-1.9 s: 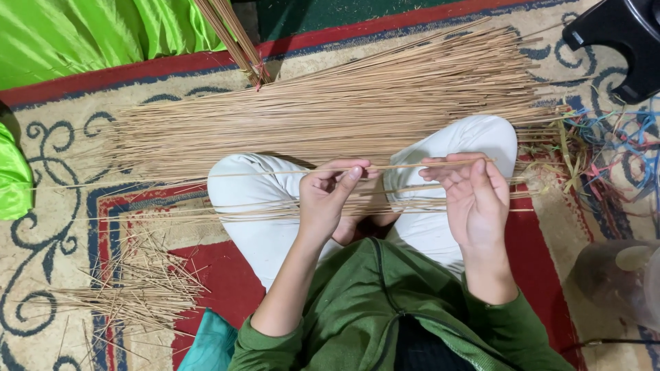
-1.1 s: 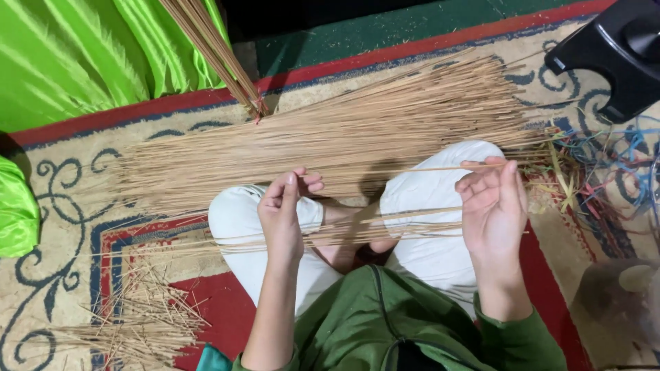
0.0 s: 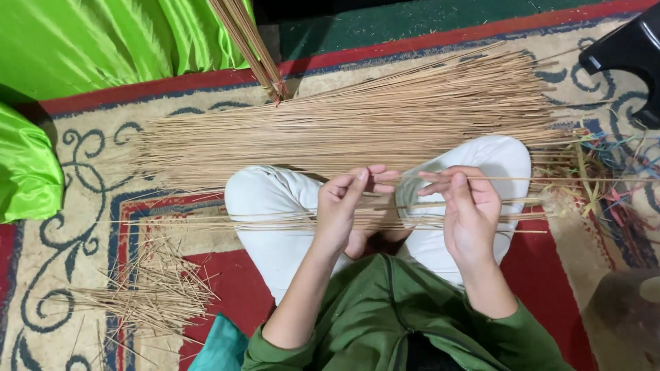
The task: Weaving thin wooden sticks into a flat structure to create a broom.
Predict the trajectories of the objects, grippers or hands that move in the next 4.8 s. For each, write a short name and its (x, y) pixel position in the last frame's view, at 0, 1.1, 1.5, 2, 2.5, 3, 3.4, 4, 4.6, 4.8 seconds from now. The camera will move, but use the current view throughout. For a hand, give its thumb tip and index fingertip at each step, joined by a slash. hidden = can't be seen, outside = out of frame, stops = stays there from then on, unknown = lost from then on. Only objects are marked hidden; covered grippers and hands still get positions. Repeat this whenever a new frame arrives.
thin wooden stick: (433, 178) (431, 169) (463, 182) (469, 185) (483, 185) (487, 183) (480, 190) (495, 189) (487, 175) (479, 180)
left hand: (366, 171)/(380, 166) (334, 162)/(357, 169) (368, 175)/(382, 175) (363, 176)/(374, 184) (373, 174)/(388, 181) (375, 173)/(389, 180) (390, 188)/(397, 187) (364, 182)/(374, 179) (317, 162)/(334, 168) (347, 171)/(355, 172)
right hand: (464, 173)/(450, 173) (488, 170)/(494, 165) (457, 181)/(460, 178) (473, 184)/(477, 179) (460, 182)/(460, 175) (461, 183)/(459, 175) (485, 185)/(487, 180) (478, 186)/(487, 180) (470, 171)/(484, 160) (448, 175)/(464, 170)

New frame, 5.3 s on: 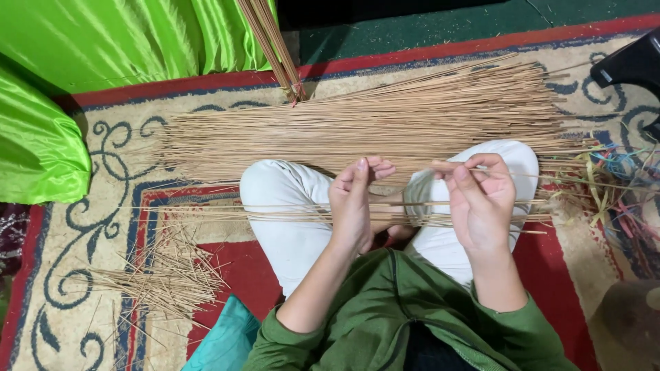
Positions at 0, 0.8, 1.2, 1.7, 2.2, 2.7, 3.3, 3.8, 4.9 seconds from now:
thin wooden stick: (485, 171) (479, 175) (462, 158) (445, 172) (430, 166) (422, 172) (297, 172) (295, 160) (302, 153)
left hand: (361, 160)/(378, 159) (369, 164)/(387, 162) (305, 146)/(325, 144) (370, 163)/(394, 164) (354, 159)/(373, 156) (364, 164)/(384, 163) (387, 167)/(399, 161) (365, 162)/(386, 153) (336, 153)/(321, 139)
right hand: (458, 166)/(470, 164) (464, 174)/(476, 172) (518, 162)/(530, 160) (463, 169)/(472, 167) (484, 164)/(489, 163) (460, 171)/(465, 170) (480, 170)/(481, 163) (507, 171)/(474, 172) (512, 168)/(524, 158)

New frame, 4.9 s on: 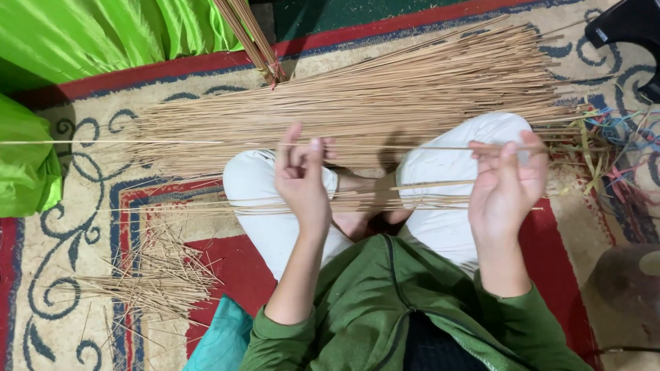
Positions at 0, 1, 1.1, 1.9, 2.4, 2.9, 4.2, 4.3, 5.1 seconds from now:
thin wooden stick: (278, 144) (320, 189) (321, 192) (314, 192) hidden hidden hidden hidden hidden
thin wooden stick: hidden hidden hidden hidden hidden hidden (305, 145) (296, 147) (264, 154)
left hand: (316, 141)/(298, 126) (338, 189)/(334, 186) (336, 195)/(332, 192) (346, 196)/(338, 190) (351, 111)/(350, 100) (342, 110)/(349, 105) (358, 138)/(368, 134) (355, 140)/(365, 136) (369, 148)/(373, 141)
right hand: (508, 144)/(521, 132) (460, 181)/(452, 179) (457, 183)/(448, 182) (451, 169)/(446, 162) (415, 97)/(413, 94) (412, 100)/(410, 105) (495, 119)/(538, 109) (493, 123)/(551, 121) (485, 143)/(486, 138)

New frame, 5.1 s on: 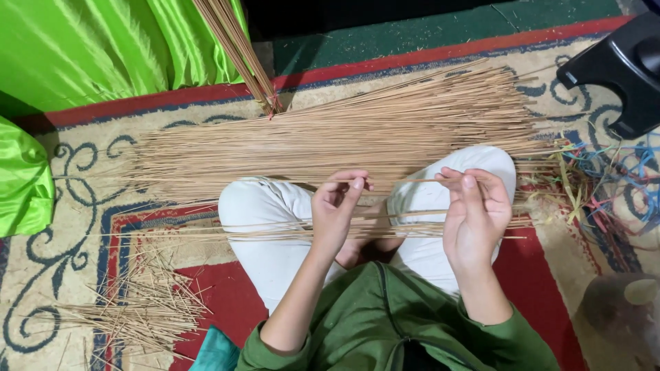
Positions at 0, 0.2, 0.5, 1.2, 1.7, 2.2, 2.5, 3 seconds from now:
thin wooden stick: (263, 183) (260, 185) (264, 188) (251, 177) (240, 175) (249, 177) (271, 180) (268, 199)
left hand: (362, 180)/(366, 173) (376, 184)/(378, 178) (381, 187)/(380, 178) (359, 180)/(361, 172) (353, 175)/(358, 171) (347, 177)/(360, 169) (351, 180)/(358, 161) (382, 193)/(391, 178)
right hand: (469, 177)/(470, 172) (445, 177)/(445, 173) (426, 179)/(429, 177) (432, 191)/(436, 179) (455, 170)/(438, 169) (462, 175)/(451, 176) (457, 180)/(457, 181) (444, 184)/(441, 187)

